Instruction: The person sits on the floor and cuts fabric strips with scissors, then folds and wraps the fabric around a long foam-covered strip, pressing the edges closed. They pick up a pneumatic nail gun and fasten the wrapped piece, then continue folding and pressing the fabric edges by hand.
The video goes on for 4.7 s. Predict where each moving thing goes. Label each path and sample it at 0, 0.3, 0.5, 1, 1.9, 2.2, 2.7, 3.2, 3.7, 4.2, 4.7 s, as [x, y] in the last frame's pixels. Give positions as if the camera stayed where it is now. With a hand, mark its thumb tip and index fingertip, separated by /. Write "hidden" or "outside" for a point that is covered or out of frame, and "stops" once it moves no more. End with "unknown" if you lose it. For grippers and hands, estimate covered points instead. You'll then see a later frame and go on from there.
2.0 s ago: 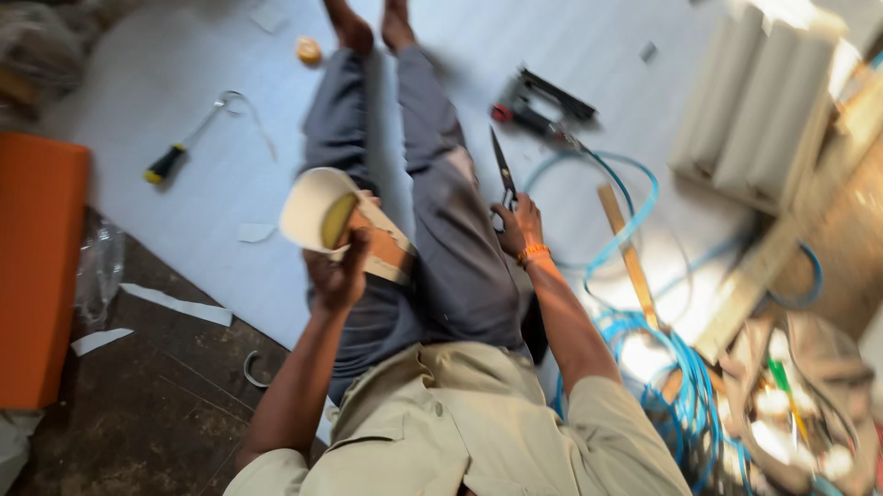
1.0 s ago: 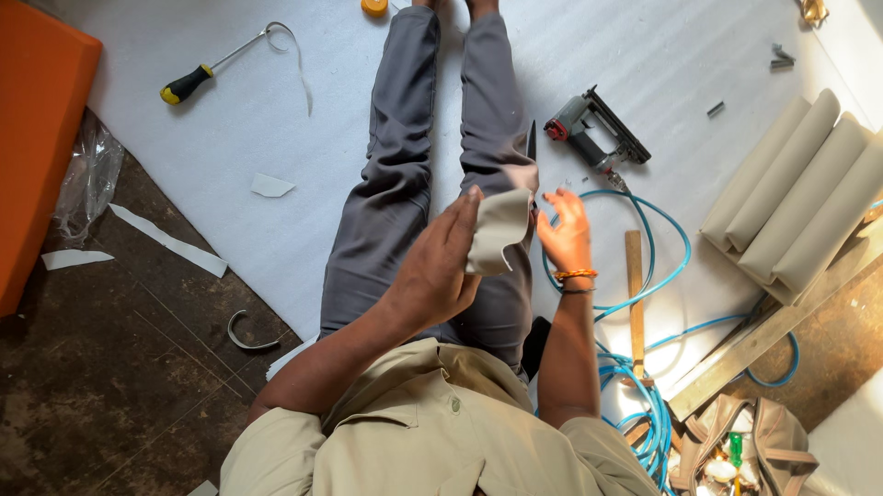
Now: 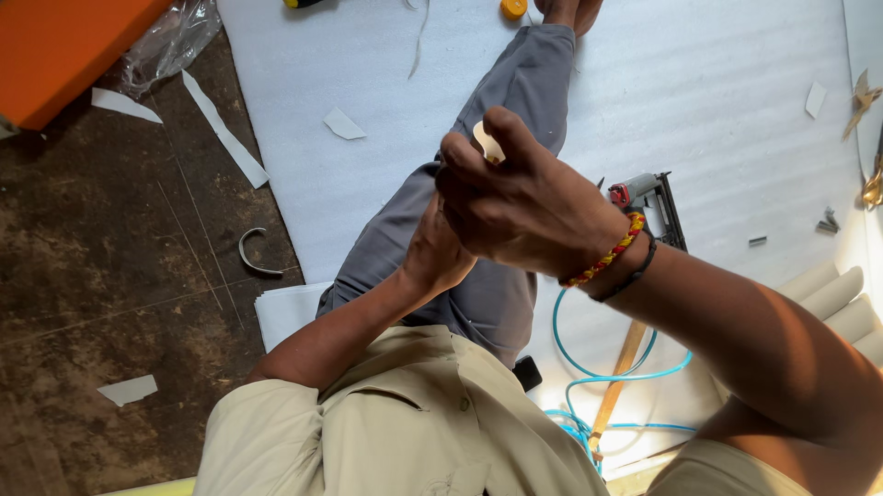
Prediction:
cream fabric-wrapped foam and wood strip: [486, 145] [498, 154] [513, 176] [523, 202] [539, 198] [539, 189] [534, 191] [531, 189] [523, 197] [522, 201] [497, 206]
left hand: [483, 217]/[468, 173] [496, 210]/[458, 147] [501, 212]/[477, 146] [500, 234]/[494, 198] [515, 233]/[510, 229] [516, 231]/[513, 230] [512, 226]/[505, 227] [505, 220]/[498, 223] [493, 228]/[493, 207] [499, 225]/[500, 214] [482, 228]/[488, 221]
right hand: [475, 193]/[483, 191] [498, 187]/[520, 192] [523, 215]/[520, 209] [546, 237]/[536, 238] [569, 228]/[562, 231] [547, 226]/[538, 216] [549, 240]/[568, 236] [532, 211]/[519, 221] [529, 227]/[514, 243] [527, 238]/[512, 252] [493, 244]/[474, 245]

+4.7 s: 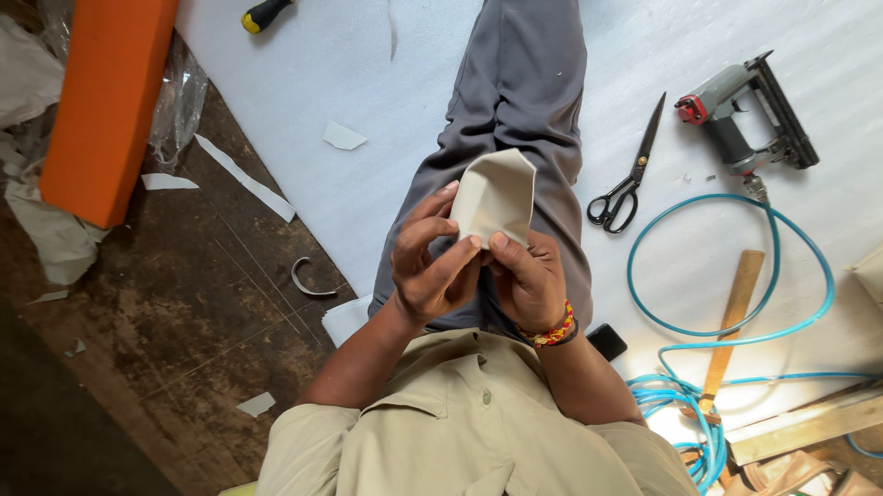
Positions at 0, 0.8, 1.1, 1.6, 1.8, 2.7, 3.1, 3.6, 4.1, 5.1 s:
cream fabric-wrapped foam and wood strip: [494, 203] [480, 221] [473, 241] [471, 231] [475, 225] [472, 185] [475, 183] [474, 181] [471, 179] [482, 195]
grey and red pneumatic nail gun: [746, 116] [746, 116] [746, 116] [735, 112] [736, 113] [592, 234] [565, 241] [566, 235] [556, 226] [716, 185]
left hand: [478, 236]/[475, 235] [461, 248]/[438, 188] [455, 263]/[427, 209] [463, 252]/[430, 202] [468, 249]/[432, 201] [469, 213]/[434, 162] [472, 212]/[435, 161] [472, 216]/[430, 160] [469, 217]/[431, 156] [432, 179]/[487, 146]
right hand: [504, 242]/[485, 247] [486, 263]/[465, 251] [492, 279]/[479, 278] [703, 114]/[737, 106] [684, 132]/[734, 109] [609, 282]/[598, 243] [556, 283]/[558, 258] [555, 281]/[557, 258] [549, 273]/[549, 255] [694, 185]/[721, 156]

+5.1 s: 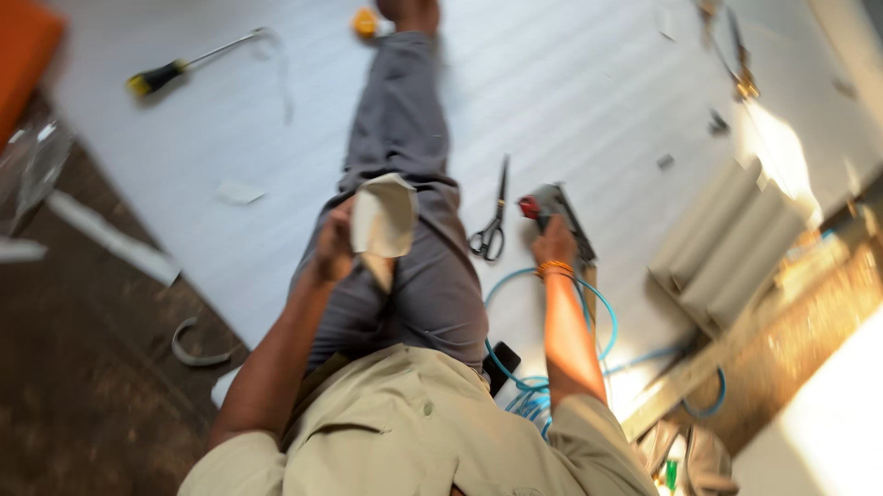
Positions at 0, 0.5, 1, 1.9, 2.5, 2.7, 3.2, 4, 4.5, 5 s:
cream fabric-wrapped foam and wood strip: [382, 227] [389, 241] [356, 244] [444, 260] [434, 164] [417, 173] [407, 178] [397, 145] [402, 133] [418, 127]
left hand: [337, 213]/[382, 188] [343, 225]/[389, 209] [337, 281]/[355, 241] [450, 289]/[443, 259] [451, 233]/[440, 190] [439, 191]/[428, 154] [415, 135]/[421, 126] [369, 95]/[394, 92] [388, 141]/[387, 136] [412, 130]/[425, 72]
right hand: [541, 220]/[553, 197] [398, 300]/[416, 245] [397, 281]/[378, 251] [472, 257]/[469, 217] [450, 190]/[402, 142] [421, 195]/[400, 148] [385, 212]/[385, 150] [376, 164]/[420, 125] [389, 151]/[421, 137] [396, 144]/[425, 135]

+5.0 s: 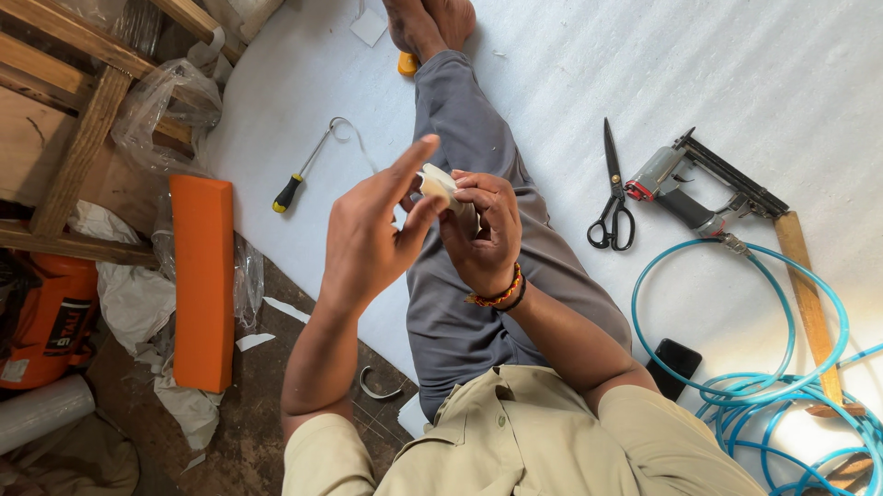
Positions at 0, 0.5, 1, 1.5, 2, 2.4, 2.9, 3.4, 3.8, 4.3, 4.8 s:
cream fabric-wrapped foam and wood strip: [446, 193] [446, 189] [447, 190] [423, 188] [407, 190] [413, 195] [444, 205] [421, 288] [417, 330] [491, 369] [550, 384]
left hand: [436, 203]/[423, 149] [417, 195]/[427, 185] [412, 191]/[420, 188] [387, 203]/[383, 209] [389, 226]/[380, 230] [446, 202]/[443, 156] [451, 205]/[430, 184] [429, 283]/[408, 246] [434, 340]/[406, 294] [526, 431]/[502, 375] [586, 474]/[617, 433]
right hand: [439, 208]/[457, 194] [439, 199]/[453, 190] [437, 197]/[453, 187] [435, 201]/[433, 191] [423, 203]/[422, 194] [432, 213]/[431, 203] [462, 194]/[457, 178] [439, 269]/[443, 257] [443, 305]/[445, 293] [533, 354]/[522, 340] outside/[668, 477]

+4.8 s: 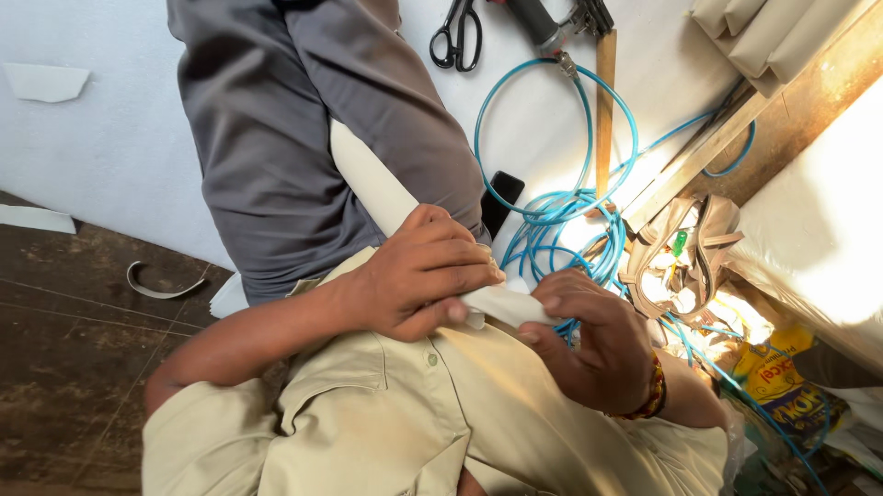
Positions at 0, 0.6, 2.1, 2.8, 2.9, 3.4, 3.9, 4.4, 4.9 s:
cream fabric-wrapped foam and wood strip: [421, 234] [424, 243] [416, 243] [412, 241] [411, 240] [406, 239] [395, 229] [375, 229] [385, 221]
left hand: [472, 320]/[500, 272] [479, 325]/[499, 308] [484, 341]/[479, 322] [471, 350]/[469, 321] [473, 366]/[468, 323] [474, 358]/[453, 318] [457, 315]/[437, 307] [431, 335]/[408, 312] [421, 328]/[394, 257]
right hand: [516, 335]/[551, 303] [534, 355]/[553, 351] [514, 356]/[525, 356] [485, 361]/[497, 351] [488, 365]/[500, 359] [489, 336]/[503, 331] [461, 308]/[470, 301] [432, 308]/[436, 294] [417, 285]/[424, 273]

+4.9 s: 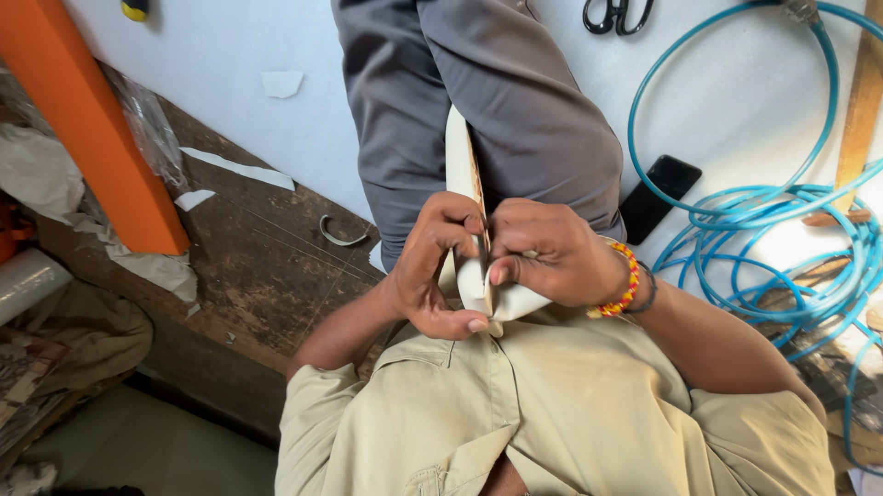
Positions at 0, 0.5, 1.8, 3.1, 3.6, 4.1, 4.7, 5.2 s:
cream fabric-wrapped foam and wood strip: [469, 214] [389, 193] [337, 145] [324, 66] [313, 64] [320, 68] stops
grey and red pneumatic nail gun: hidden outside outside outside outside [399, 46] [393, 51] [379, 34]
left hand: [487, 319]/[470, 248] [413, 218]/[342, 168] [318, 164]/[291, 136] [319, 37]/[251, 40] [316, 14]/[253, 32] [323, 19]/[260, 26] [329, 26]/[257, 25] [314, 16]/[236, 17]
right hand: [491, 278]/[502, 267] [389, 185]/[406, 184] [328, 158]/[357, 158] outside outside [471, 62]/outside [467, 69]/[413, 6] [458, 54]/outside

